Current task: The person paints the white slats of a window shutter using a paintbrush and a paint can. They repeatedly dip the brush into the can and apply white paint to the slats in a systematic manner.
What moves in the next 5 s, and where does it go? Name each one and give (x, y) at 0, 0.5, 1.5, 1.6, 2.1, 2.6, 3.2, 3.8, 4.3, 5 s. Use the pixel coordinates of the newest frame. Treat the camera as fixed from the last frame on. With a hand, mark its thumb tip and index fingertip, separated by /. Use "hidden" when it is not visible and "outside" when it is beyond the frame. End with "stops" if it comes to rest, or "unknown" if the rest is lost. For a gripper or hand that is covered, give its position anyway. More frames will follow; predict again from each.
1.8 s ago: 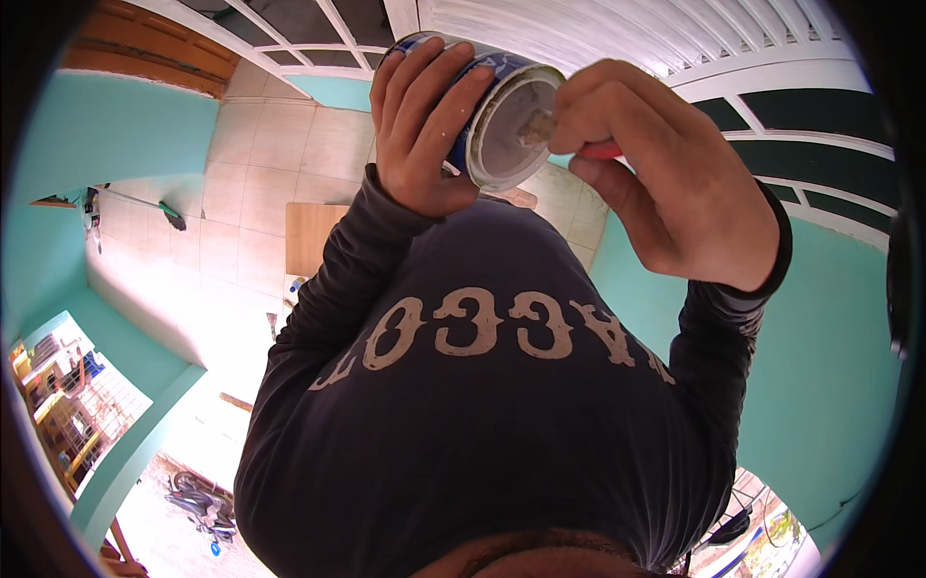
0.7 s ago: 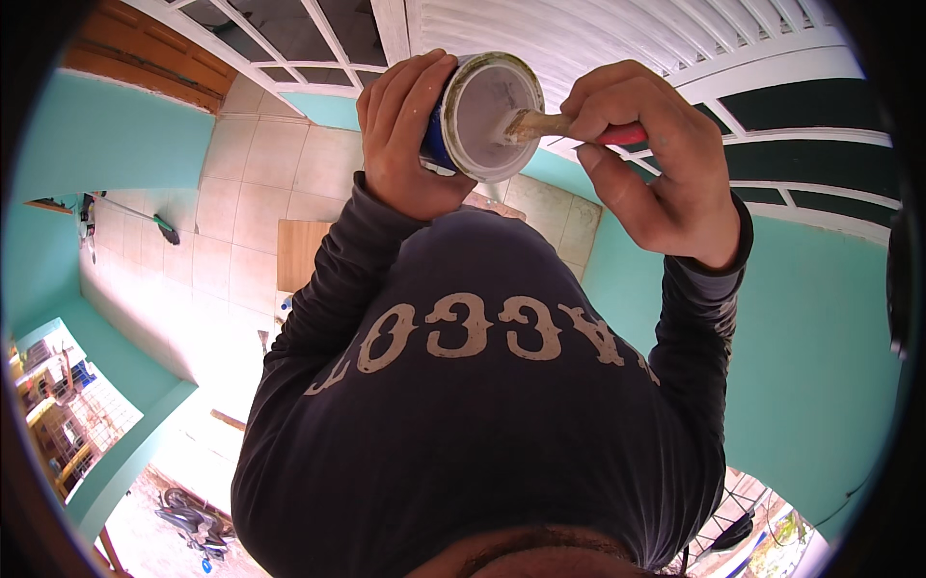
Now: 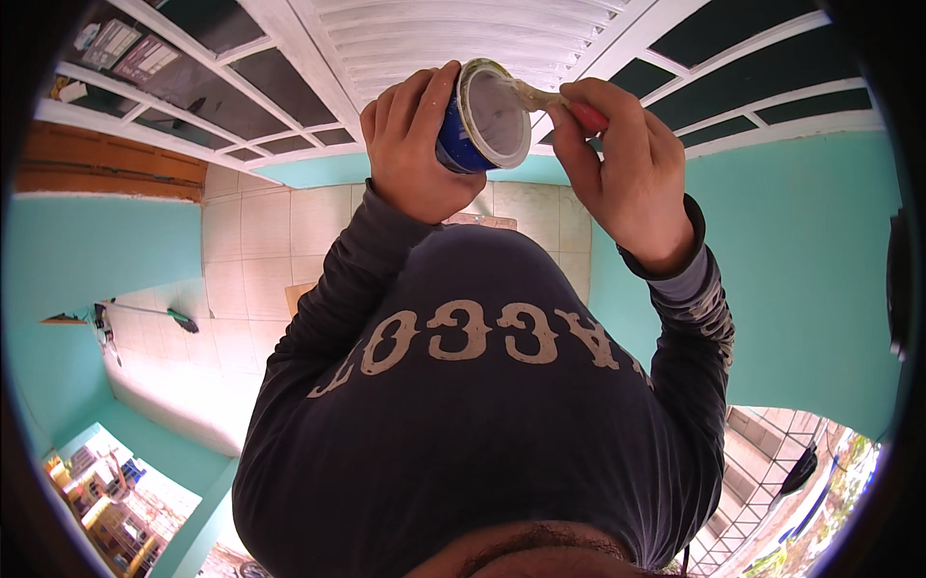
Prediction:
blue paint can: (479, 118) (496, 89) (432, 76) (431, 76) (417, 64) (400, 65) (394, 74) (417, 102) (404, 109) (386, 108)
paintbrush with red-tipped handle: (553, 103) (585, 74) (509, 65) (507, 56) (491, 89) (515, 119) (655, 45) outside outside outside
left hand: (470, 155)/(456, 66) (478, 126)/(480, 33) (428, 110)/(432, 28) (425, 110)/(429, 29) (412, 103)/(394, 16) (411, 110)/(378, 21) (414, 128)/(364, 29) (437, 154)/(393, 51) (425, 157)/(375, 65) (403, 158)/(357, 65)
right hand: (553, 114)/(576, 93) (604, 76)/(625, 51) (586, 67)/(565, 36) (561, 61)/(545, 31) (563, 91)/(550, 78) (581, 129)/(555, 124) (688, 100)/(677, 83) (622, 13)/outside outside outside

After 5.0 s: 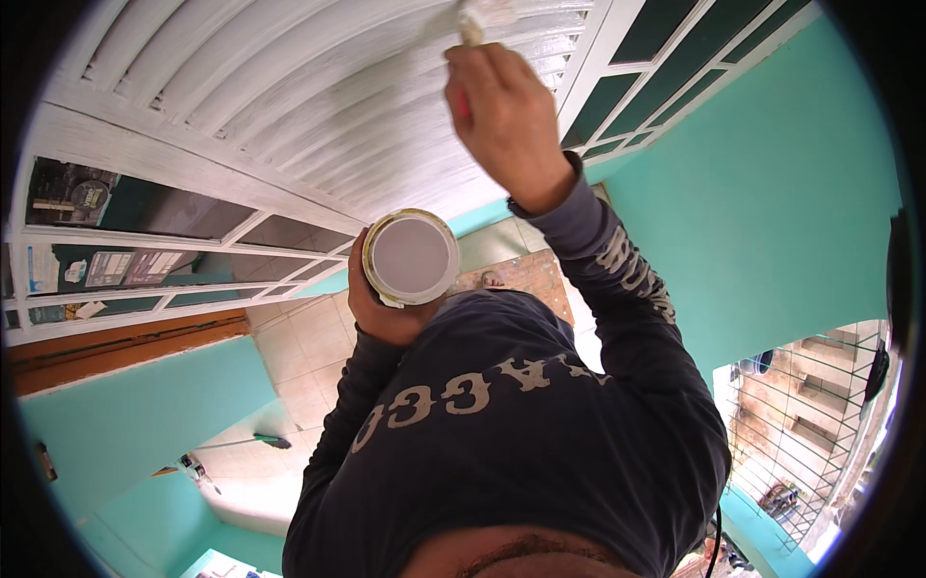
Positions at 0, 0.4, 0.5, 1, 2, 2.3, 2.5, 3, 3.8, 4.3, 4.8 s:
blue paint can: (411, 257) (378, 269) (372, 276) (346, 300) (327, 308) (325, 301) (329, 299) (325, 296) (320, 303) (308, 319) (312, 319)
paintbrush with red-tipped handle: (470, 38) (385, 52) (458, 30) (322, 89) (266, 132) (226, 205) (297, 111) (299, 133) (300, 137) (306, 171) (503, 68)
left hand: (445, 293)/(365, 229) (409, 301)/(333, 245) (403, 308)/(329, 252) (381, 323)/(305, 282) (363, 327)/(291, 296) (361, 321)/(287, 291) (366, 321)/(290, 287) (363, 319)/(288, 284) (358, 322)/(280, 294) (351, 333)/(269, 314) (357, 336)/(274, 307)
right hand: (454, 81)/(449, 61) (409, 57)/(407, 45) (493, 28)/(492, 17) (321, 126)/(303, 109) (273, 182)/(259, 169) (234, 212)/(219, 199) (317, 110)/(319, 97) (301, 143)/(304, 129) (325, 158)/(317, 146) (329, 182)/(322, 170) (491, 99)/(496, 83)

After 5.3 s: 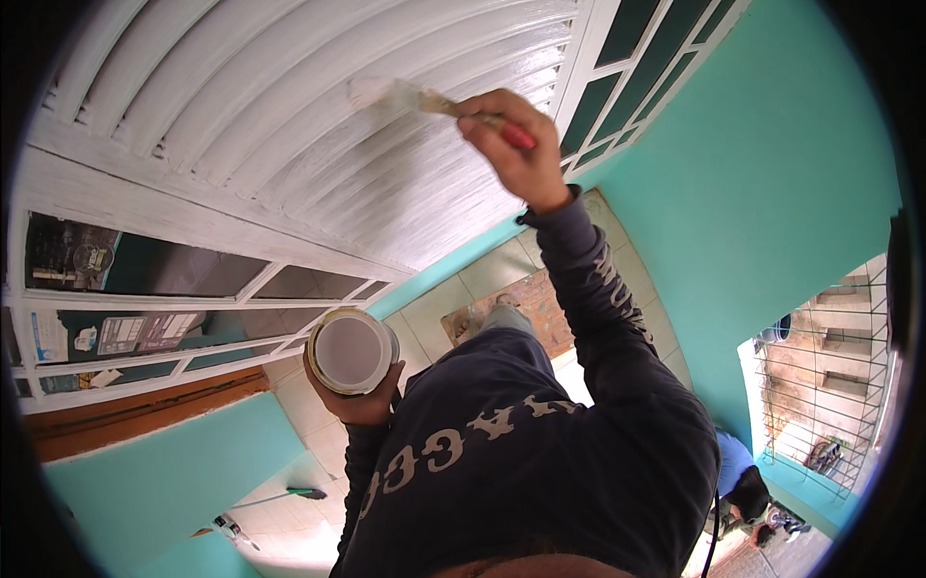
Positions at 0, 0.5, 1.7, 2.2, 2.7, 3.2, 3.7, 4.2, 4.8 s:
blue paint can: (352, 351) (370, 322) (537, 229) (445, 293) (502, 366) (521, 435) (619, 392) (661, 368) (660, 324)
paintbrush with red-tipped handle: (441, 105) (548, 72) (604, 243) (538, 265) (534, 285) (546, 289) (589, 305) (605, 321) (619, 271)
left hand: (400, 365)/(312, 341) (421, 341)/(325, 307) (556, 272)/(502, 191) (478, 296)/(396, 297) (536, 347)/(465, 391) (545, 399)/(506, 458) (630, 371)/(608, 412) (672, 349)/(651, 386) (679, 312)/(646, 335)
right hand: (464, 132)/(460, 116) (547, 97)/(556, 83) (630, 234)/(619, 239) (544, 241)/(542, 251) (532, 264)/(534, 270) (543, 274)/(543, 275) (585, 285)/(585, 290) (604, 305)/(603, 310) (626, 250)/(620, 257)

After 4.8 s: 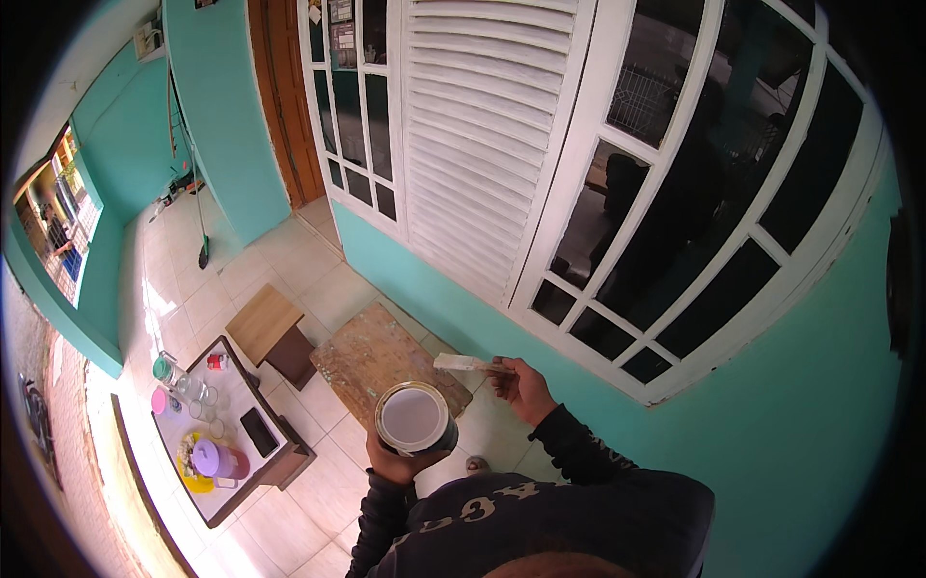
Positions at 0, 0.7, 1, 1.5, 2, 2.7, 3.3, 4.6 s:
blue paint can: (415, 420) (339, 478) (346, 465) (363, 450) (356, 431) (391, 459) (374, 460) (314, 444)
paintbrush with red-tipped handle: (475, 364) (319, 407) (310, 410) (327, 410) (325, 414) (353, 461) (340, 459) (298, 396)
paint-spattered wooden bench: (383, 364) (383, 364) (383, 364) (383, 364) (383, 364) (396, 392) (382, 415) (363, 413)
left hand: (447, 456)/(393, 399) (343, 523)/(334, 426) (347, 515)/(339, 429) (367, 500)/(354, 417) (360, 449)/(346, 407) (393, 465)/(371, 446) (376, 466)/(355, 446) (306, 478)/(318, 414)
right hand: (504, 361)/(493, 361) (357, 412)/(348, 407) (356, 416)/(346, 405) (412, 409)/(403, 406) (451, 468)/(455, 474) (442, 430)/(444, 435) (433, 455)/(436, 455) (396, 411)/(394, 409)

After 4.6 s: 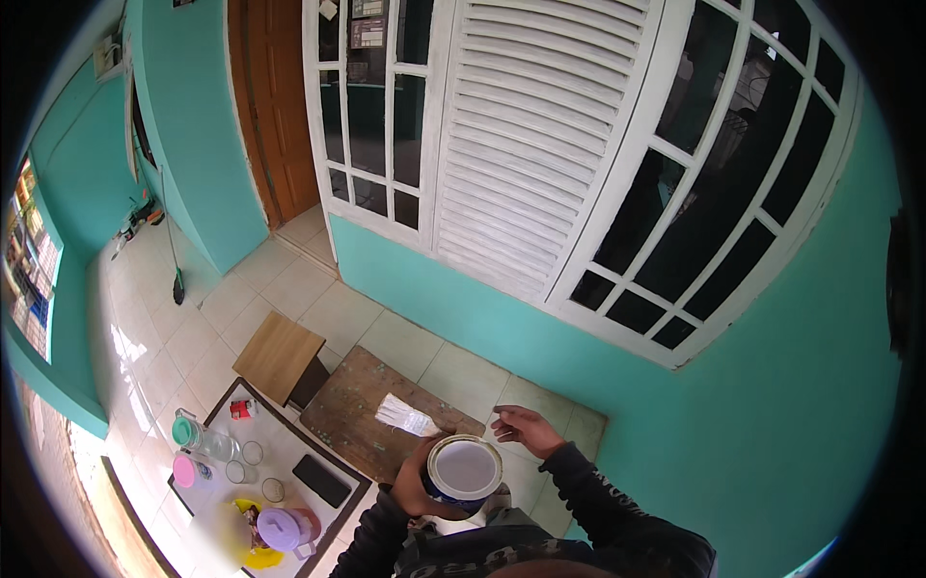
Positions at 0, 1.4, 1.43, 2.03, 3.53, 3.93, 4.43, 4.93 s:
blue paint can: (463, 473) (621, 344) (622, 345) (532, 340) (394, 383) (396, 396) (401, 387) (410, 354)
paintbrush with red-tipped handle: (427, 426) (704, 261) (704, 264) (625, 329) (434, 368) (434, 383) (455, 386) (463, 333)
left hand: (466, 512)/(455, 440) (626, 387)/(604, 308) (625, 386)/(604, 308) (551, 366)/(496, 313) (410, 393)/(354, 368) (417, 406)/(354, 386) (418, 401)/(357, 379) (420, 373)/(372, 339)
right hand: (504, 417)/(492, 417) (745, 294)/(741, 277) (746, 296)/(742, 279) (655, 331)/(662, 300) (438, 377)/(433, 355) (440, 391)/(434, 370) (467, 392)/(462, 369) (497, 333)/(482, 337)

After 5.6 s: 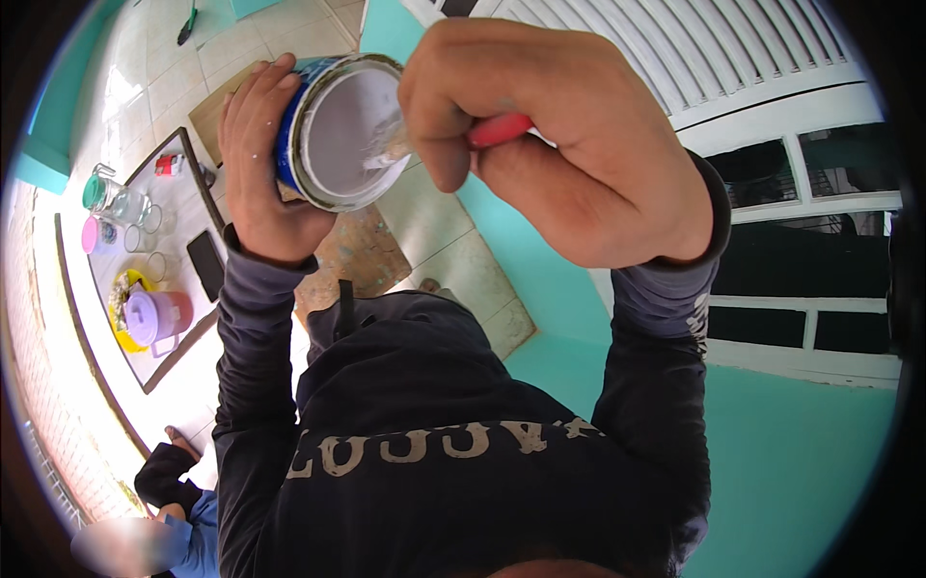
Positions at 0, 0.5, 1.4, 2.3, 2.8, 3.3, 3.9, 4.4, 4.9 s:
blue paint can: (342, 131) (341, 141) (304, 120) (289, 119) (304, 95) (394, 70) (576, 100) (607, 113) (601, 44)
paintbrush with red-tipped handle: (412, 140) (422, 149) (381, 51) (332, 60) (349, 30) (495, 30) (685, 110) (689, 137) (653, 59)
left hand: (364, 157)/(297, 73) (355, 173)/(320, 86) (321, 145)/(273, 74) (315, 144)/(253, 84) (329, 117)/(263, 57) (409, 102)/(374, 22) (569, 119)/(571, 61) (599, 138)/(604, 74) (587, 66)/(608, 25)
right hand: (512, 146)/(468, 156) (540, 154)/(502, 146) (406, 50)/(399, 19) (353, 39)/outside outside (506, 19)/outside (683, 118)/(692, 101) (700, 134)/(704, 132) (692, 93)/(688, 86)

